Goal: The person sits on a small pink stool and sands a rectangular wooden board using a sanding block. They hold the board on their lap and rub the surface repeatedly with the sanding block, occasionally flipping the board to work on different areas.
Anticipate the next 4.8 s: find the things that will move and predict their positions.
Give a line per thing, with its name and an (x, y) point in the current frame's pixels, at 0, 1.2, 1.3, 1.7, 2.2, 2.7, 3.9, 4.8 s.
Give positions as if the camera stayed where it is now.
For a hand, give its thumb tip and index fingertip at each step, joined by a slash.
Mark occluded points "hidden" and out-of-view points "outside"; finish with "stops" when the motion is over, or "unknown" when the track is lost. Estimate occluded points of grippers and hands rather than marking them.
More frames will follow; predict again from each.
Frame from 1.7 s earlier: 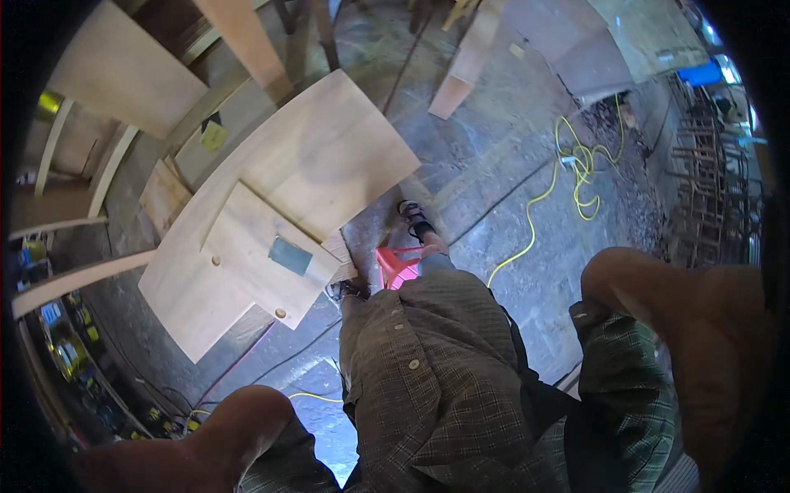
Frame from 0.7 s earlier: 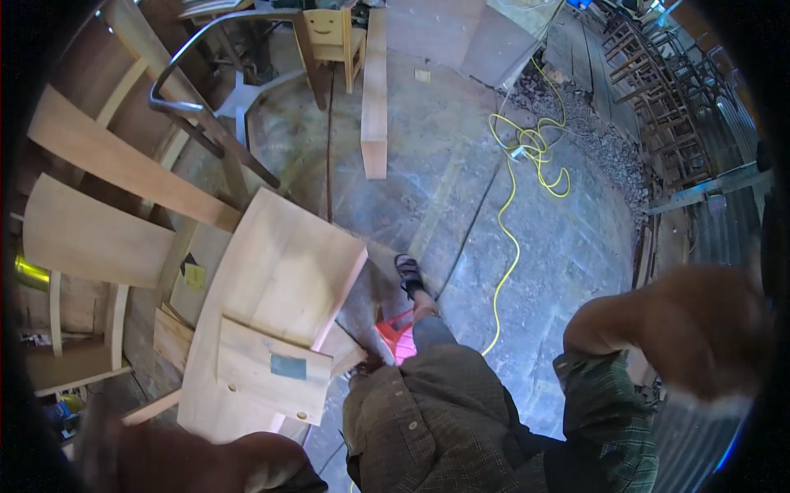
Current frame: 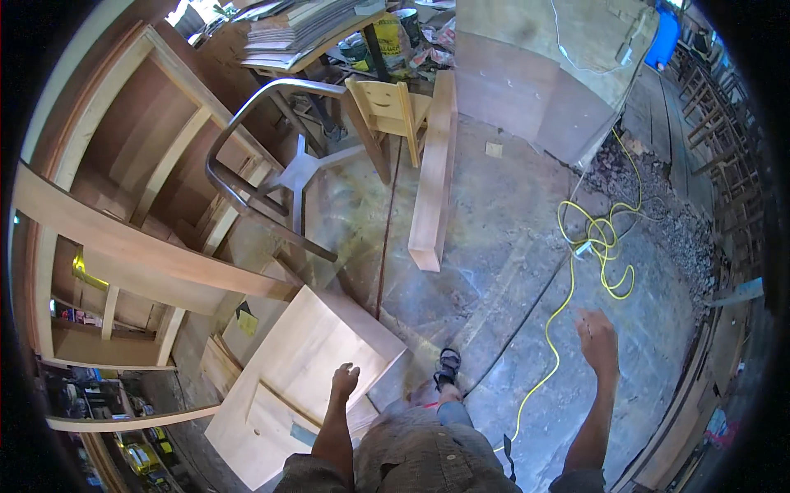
left hand: (356, 370)/(348, 366) (326, 250)/(326, 248) (313, 248)/(313, 246) (247, 234)/(245, 233) (247, 222)/(247, 226) (247, 205)/(244, 216) (223, 116)/(214, 117) (236, 16)/(243, 12)
right hand: (579, 326)/(580, 315) (436, 163)/(441, 165) (430, 149)/(436, 151) (343, 102)/(349, 100) (340, 97)/(345, 97) outside outside outside

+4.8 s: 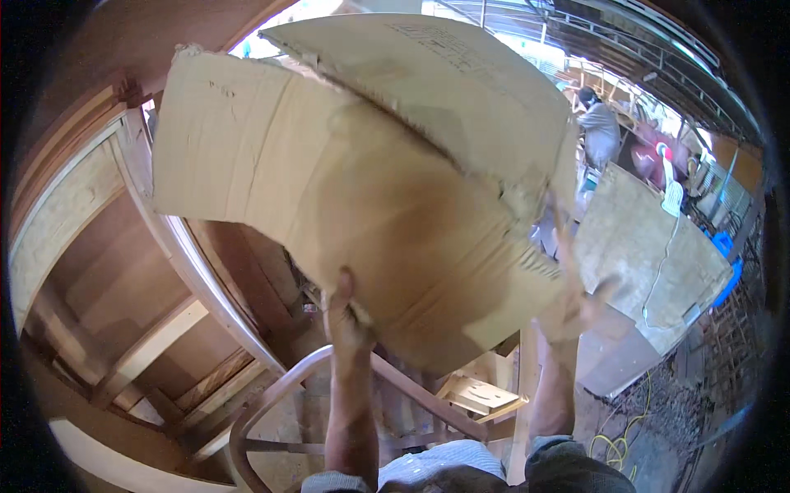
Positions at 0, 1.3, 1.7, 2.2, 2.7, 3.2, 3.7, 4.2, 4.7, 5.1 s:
large flattened cardboard box: (395, 173) (395, 317) (392, 319) (399, 362) (378, 472) (416, 492) outside outside hidden hidden
left hand: (351, 271)/(359, 249) (332, 359)/(330, 354) (343, 357)/(340, 355) (320, 411)/(312, 413) outside outside outside outside unknown
right hand: (609, 283)/(561, 236) (448, 355)/(442, 363) (448, 363)/(437, 365) (476, 363)/(458, 359) (484, 391)/(501, 365) (515, 363)/(505, 338) (542, 371)/(519, 351) (535, 439)/(495, 428) outside unknown

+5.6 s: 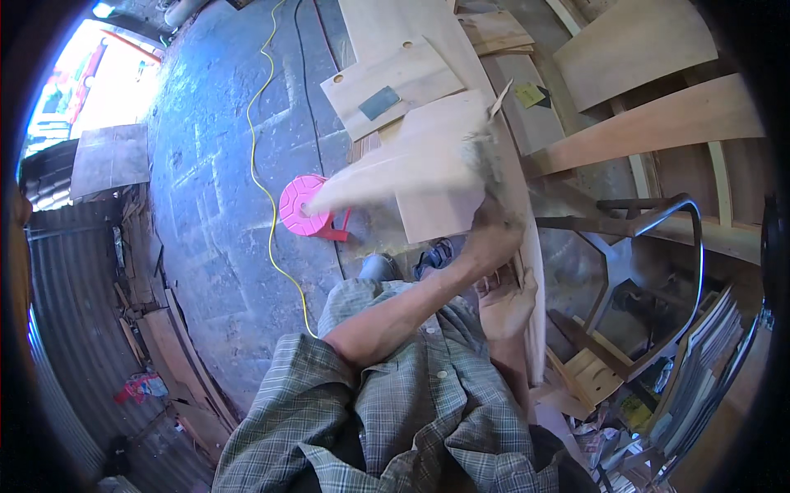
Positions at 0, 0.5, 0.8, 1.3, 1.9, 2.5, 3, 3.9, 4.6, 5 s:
wooden board with two round holes: (391, 86) (391, 86) (391, 86) (391, 86) (388, 82) (391, 98) (306, 77) (288, 93) (321, 81) (383, 81)
gray-blue sanding pad: (379, 102) (379, 102) (379, 102) (379, 102) (379, 102) (349, 117) (267, 96) (240, 104) (265, 89) (335, 93)
large flattened cardboard box: (506, 185) (505, 75) (461, 55) (441, 40) (410, 7) outside outside (412, 64) (421, 88) (439, 102)
left hand: (521, 220)/(510, 205) (502, 31)/(512, 20) outside (389, 7)/(393, 2) (384, 76)/(368, 55) (346, 113)/(346, 120) (266, 95)/(263, 94) (232, 103)/(226, 107) (248, 92)/(248, 91) (322, 99)/(328, 100)
right hand: (536, 270)/(511, 248) (396, 171)/(412, 156) (353, 136)/(370, 118) (430, 115)/(456, 89) (463, 107)/(468, 89) (471, 98)/(480, 91) (376, 88)/(389, 70) (447, 137)/(470, 128) (516, 174)/(524, 182) (469, 190)/(491, 184)

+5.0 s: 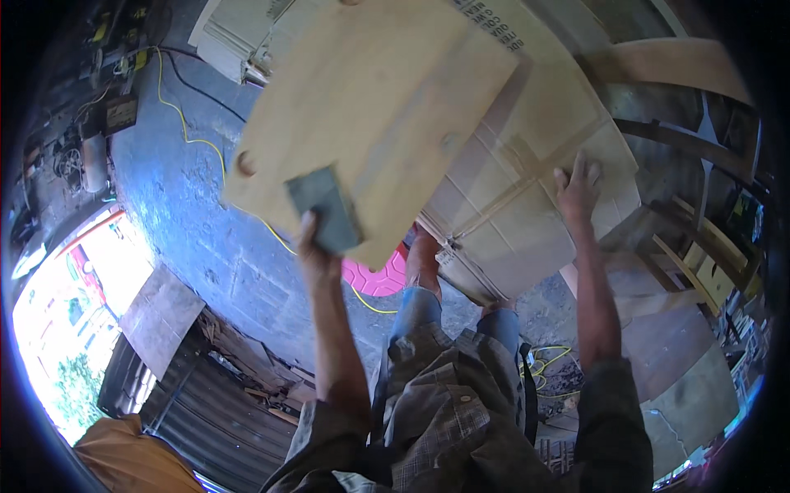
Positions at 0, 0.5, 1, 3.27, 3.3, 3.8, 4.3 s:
wooden board with two round holes: (370, 123) (408, 94) (376, 143) stops
gray-blue sanding pad: (323, 210) (399, 165) (422, 162) stops
large flattened cardboard box: (506, 123) (469, 156) (469, 156) (432, 123) (430, 129) (477, 79) (436, 98)
small pink plastic stool: (375, 269) (375, 269) (375, 269) (375, 269) (375, 269) (375, 269) (387, 218)
left hand: (310, 216)/(316, 199) (394, 171)/(401, 183) (348, 305)/(350, 305) (285, 98)/(291, 87) (288, 98)/(293, 88) (327, 191)/(331, 190) (325, 263)/(327, 259)
right hand: (560, 170)/(583, 150) (551, 184)/(577, 152) (537, 185)/(570, 159) unknown

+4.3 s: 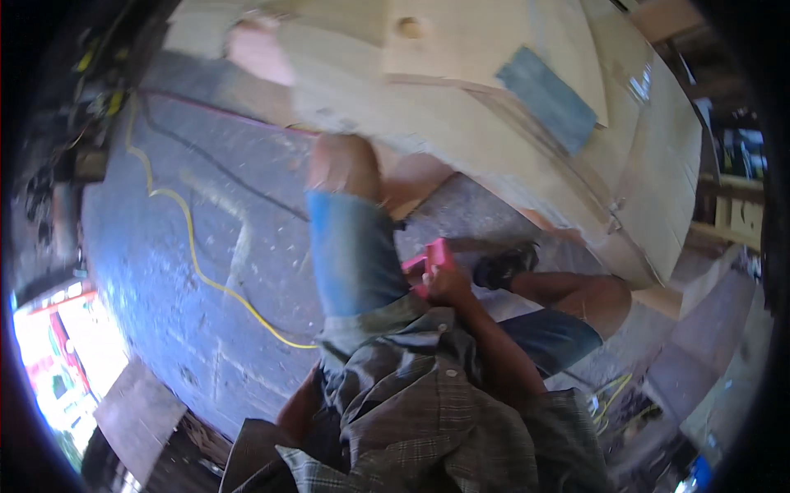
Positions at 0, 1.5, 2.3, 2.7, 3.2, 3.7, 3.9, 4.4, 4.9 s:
wooden board with two round holes: (494, 43) (494, 43) (494, 43) (477, 7) (471, 14) outside (457, 4) outside outside
gray-blue sanding pad: (547, 99) (537, 74) (527, 73) (513, 61) (523, 57) (516, 11) (514, 1) (522, 30) outside
large flattened cardboard box: (469, 99) (458, 59) (440, 50) stops
small pink plastic stool: (428, 266) (442, 254) stops
left hand: (337, 349)/(338, 344) (304, 21)/(309, 35) (305, 28)/(285, 22) outside outside outside outside outside outside
right hand: (425, 277)/(433, 270) (519, 121)/(543, 81) (524, 108)/(535, 77) (494, 90)/(505, 54) (492, 83)/(515, 45) (498, 40)/(511, 6) (495, 27)/outside (485, 69)/(512, 18) outside

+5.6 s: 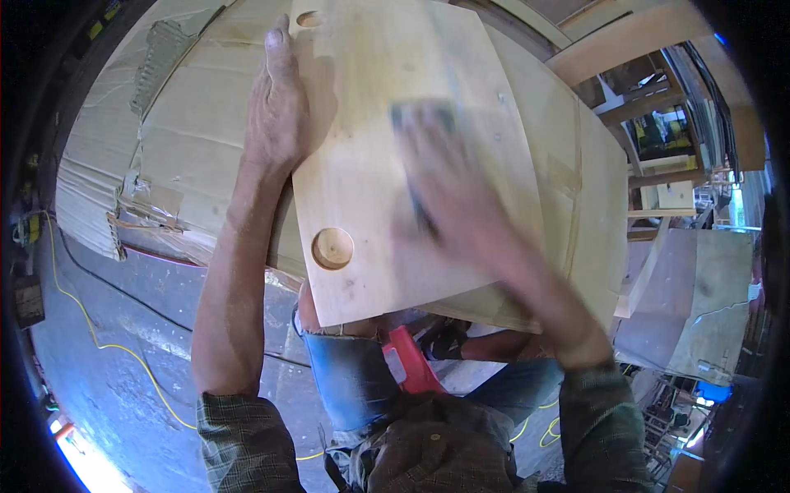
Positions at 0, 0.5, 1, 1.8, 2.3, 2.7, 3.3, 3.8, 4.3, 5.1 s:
wooden board with two round holes: (407, 154) (390, 157) (411, 135) (411, 131) (405, 154) (412, 178) (391, 196) (428, 167) (440, 153) (449, 157)
gray-blue sanding pad: (426, 148) (354, 29) (359, 14) outside (412, 69) (439, 156) hidden hidden (380, 226) (383, 175)
left hand: (274, 35)/(287, 23) (283, 25)/(288, 29) (288, 30)/(294, 29) (317, 35)/(330, 50) (333, 53)/(329, 64) (326, 60)/(308, 45) (238, 46)/(281, 26) (314, 11)/(350, 13) (340, 46)/(346, 23) (339, 41)/(339, 22)
right hand: (385, 228)/(402, 130) (321, 60)/(342, 48) (338, 46)/(342, 12) (356, 2)/outside (375, 94)/(390, 43) (391, 212)/(400, 136) (341, 118)/(368, 98) (377, 54)/(411, 21) (367, 305)/(353, 222) (286, 218)/(324, 139)

